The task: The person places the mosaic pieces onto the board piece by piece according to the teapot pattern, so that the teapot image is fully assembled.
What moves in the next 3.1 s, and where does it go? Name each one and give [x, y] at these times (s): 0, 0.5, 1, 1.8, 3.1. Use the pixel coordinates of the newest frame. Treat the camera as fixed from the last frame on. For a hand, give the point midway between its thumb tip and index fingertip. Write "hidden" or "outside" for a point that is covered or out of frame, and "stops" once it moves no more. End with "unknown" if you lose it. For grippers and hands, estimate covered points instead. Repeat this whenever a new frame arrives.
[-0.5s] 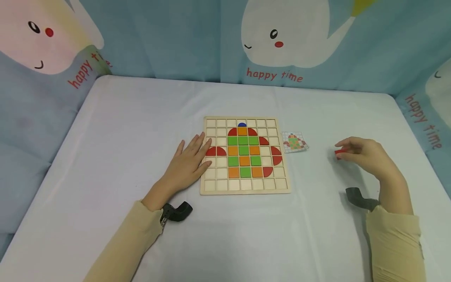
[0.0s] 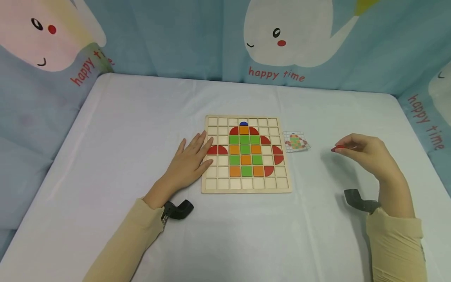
red quarter-circle mosaic piece: [338, 148] [317, 144] [284, 142] [238, 151] hidden
right hand: [336, 149] [316, 143] [283, 142] [236, 151] unknown

